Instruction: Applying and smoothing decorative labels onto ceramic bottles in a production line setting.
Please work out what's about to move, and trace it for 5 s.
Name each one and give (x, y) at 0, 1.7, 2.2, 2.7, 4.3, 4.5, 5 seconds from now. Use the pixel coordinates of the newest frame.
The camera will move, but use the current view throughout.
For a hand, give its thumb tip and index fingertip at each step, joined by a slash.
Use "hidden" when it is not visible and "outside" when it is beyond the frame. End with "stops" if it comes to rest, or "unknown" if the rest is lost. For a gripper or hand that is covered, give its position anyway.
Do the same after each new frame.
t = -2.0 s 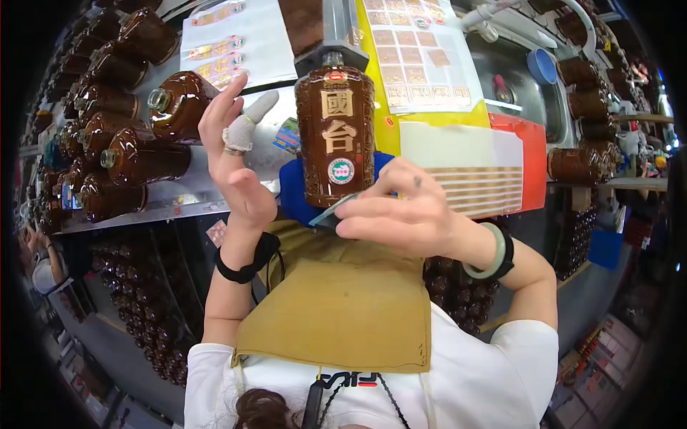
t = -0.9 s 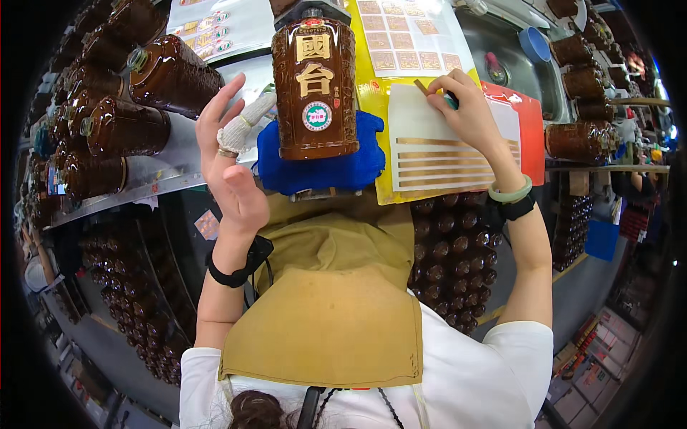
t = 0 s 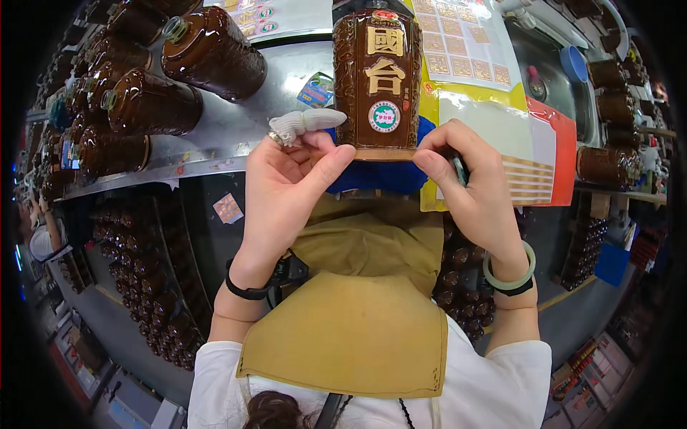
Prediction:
green and black squeegee: (459, 169) (453, 168) (416, 177) (453, 167) (448, 160) (448, 157) (449, 154)
left hand: (345, 151)/(335, 118) (343, 154)/(330, 121) (344, 155)/(328, 121) (344, 153)/(329, 125) (361, 183)/(341, 136) (364, 180)/(338, 138) (362, 176)/(345, 141)
right hand: (415, 159)/(427, 157) (412, 157)/(428, 155) (425, 150)/(426, 130) (460, 148)/(452, 139) (410, 146)/(435, 139) stops

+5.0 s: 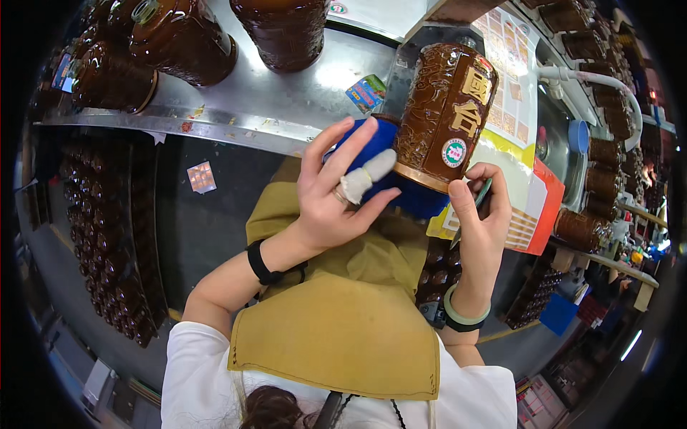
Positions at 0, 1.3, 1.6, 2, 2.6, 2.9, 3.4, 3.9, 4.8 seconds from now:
green and black squeegee: (480, 196) (509, 215) (498, 209) (490, 207) (488, 204) (489, 209) (489, 210) (488, 205) (479, 204)
gold strip decal: (422, 178) (434, 186) (433, 185) (430, 184) (429, 182) (428, 184) (432, 185) (420, 179) (422, 179)
left hand: (388, 191)/(391, 155) (400, 171)/(406, 163) (397, 168)/(408, 152) (400, 169)/(406, 140) (414, 176)/(435, 172) (388, 168)/(395, 143) (415, 177)/(430, 160) (416, 178)/(437, 176) (399, 171)/(412, 158)
right hand: (453, 180)/(468, 180) (473, 204)/(481, 205) (469, 196)/(475, 197) (459, 194)/(467, 196) (459, 192)/(466, 194) (457, 196)/(464, 197) (457, 195)/(463, 197) (458, 190)/(462, 194) (449, 188)/(457, 193)

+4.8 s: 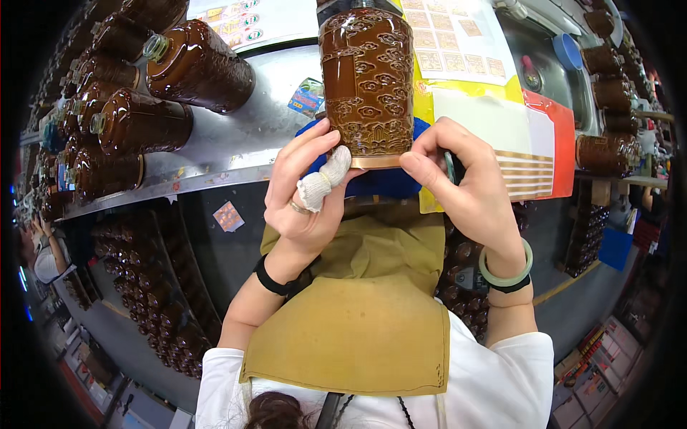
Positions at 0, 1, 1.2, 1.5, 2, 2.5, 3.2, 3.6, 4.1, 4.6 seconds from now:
green and black squeegee: (450, 166) (438, 162) (439, 162) (441, 162) (438, 178) (461, 145) (424, 184) (420, 183) (412, 183) (422, 182)
gold strip decal: (375, 162) (370, 164) (372, 164) (376, 164) (379, 164) (372, 163) (361, 165) stops
left hand: (355, 161)/(351, 145) (350, 158)/(347, 147) (349, 158)/(350, 148) (352, 157)/(351, 148) (357, 164)/(361, 146) (383, 168)/(369, 135) (342, 151)/(327, 117) (347, 150)/(338, 135) (380, 159)/(377, 143) (332, 150)/(316, 130)
right hand: (406, 161)/(422, 163) (379, 159)/(408, 140) (383, 158)/(408, 140) (392, 147)/(408, 138) (408, 145)/(410, 138) (476, 127)/(473, 103) (426, 153)/(429, 147) (425, 151)/(427, 148) (420, 148)/(420, 147) (428, 152)/(429, 153)

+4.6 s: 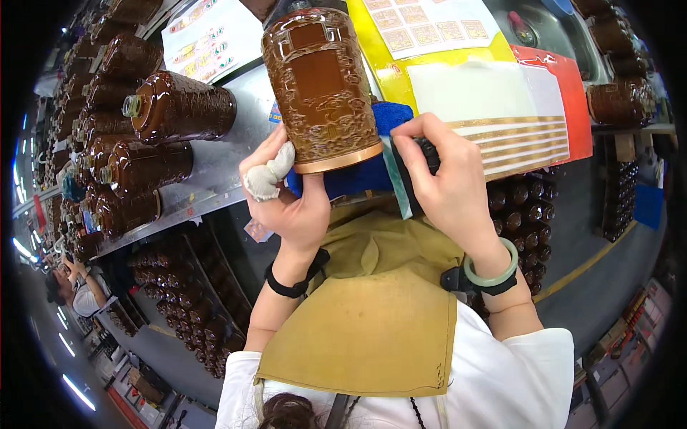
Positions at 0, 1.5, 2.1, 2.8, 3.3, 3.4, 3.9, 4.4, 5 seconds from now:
brown ceramic bottle: (320, 88) (323, 89) (321, 88) (324, 85) (322, 83) (322, 83) (323, 82) (309, 82) (304, 78)
green and black squeegee: (406, 169) (471, 115) (408, 140) (457, 109) (494, 8) (486, 3) (472, 16) (435, 50) (403, 68)
gold strip decal: (338, 161) (342, 163) (333, 164) (344, 162) (343, 163) (343, 162) (343, 161) (335, 164) (318, 161)
square gold character decal: (473, 29) (473, 29) (473, 29) (473, 29) (479, 23) (478, 24) (509, 22) (354, 60) (322, 86)
left hand: (312, 154)/(288, 139) (321, 149)/(285, 117) (324, 149)/(289, 115) (327, 150)/(286, 113) (330, 151)/(285, 106) (330, 151)/(285, 106) (334, 149)/(281, 101) (361, 165)/(282, 82) (311, 82)/(271, 45)
right hand: (405, 137)/(408, 137) (461, 87)/(462, 86) (357, 154)/(380, 139) (425, 106)/(414, 96) (488, 16)/(481, 0) (476, 13)/outside (507, 28)/(515, 24) (380, 56)/(390, 45) (340, 78)/(366, 38)

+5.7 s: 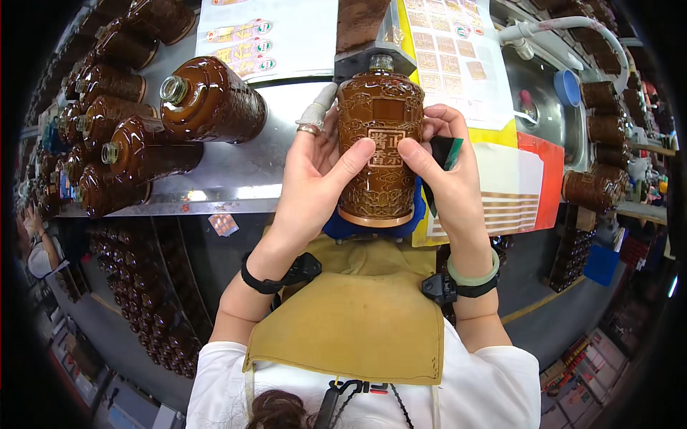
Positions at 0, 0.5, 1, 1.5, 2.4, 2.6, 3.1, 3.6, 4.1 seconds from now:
brown ceramic bottle: (380, 146) (381, 147) (380, 146) (380, 147) (379, 147) (380, 136) (380, 136) (379, 142) (389, 157)
green and black squeegee: (444, 156) (445, 156) (445, 154) (445, 155) (434, 95) (429, 95) (420, 94) (456, 91) hidden
gold strip decal: (376, 221) (376, 220) (376, 220) (376, 221) (377, 223) (362, 221) (362, 221) (394, 220) (388, 226)
right hand: (397, 146)/(422, 113) (397, 148)/(422, 112) (397, 147)/(421, 112) (397, 147)/(421, 112) (443, 121)/(421, 94) (380, 196)/(372, 177) (424, 113)/(417, 98) (444, 101)/(452, 85) (399, 121)/(402, 110)

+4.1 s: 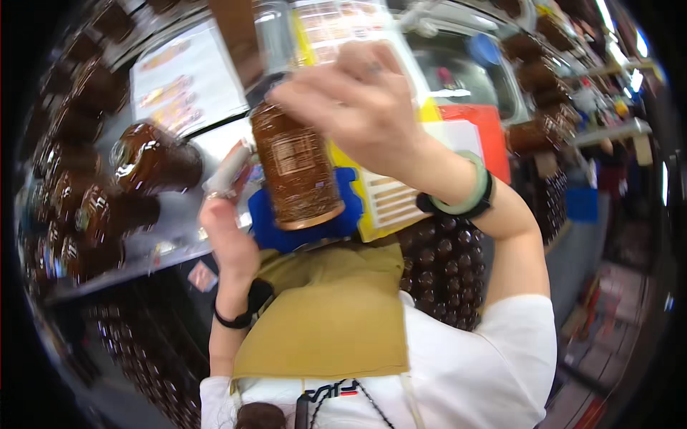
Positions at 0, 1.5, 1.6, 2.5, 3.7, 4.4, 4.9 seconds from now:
brown ceramic bottle: (296, 161) (419, 191) (439, 190) (519, 139) stops
brown ceramic bottle: (158, 160) (158, 160) (158, 160) (161, 160) (304, 157) stops
green and black squeegee: hidden (476, 197) (491, 193) (551, 136) hidden hidden hidden
long gold logo decal: (175, 118) (175, 118) (175, 118) (175, 118) (175, 118) (175, 118) (165, 132)
left hand: (214, 205)/(244, 150) (381, 234)/(365, 130) (369, 221)/(346, 119) (184, 149)/(127, 139) (249, 100)/(287, 105) (238, 136)/(236, 118) (232, 107)/(200, 100)
right hand: (302, 128)/(299, 118) (444, 186)/(448, 174) (467, 177)/(470, 167) (542, 123)/(553, 125) (321, 154)/(324, 126) (322, 166)/(338, 113) (317, 238)/(335, 117)

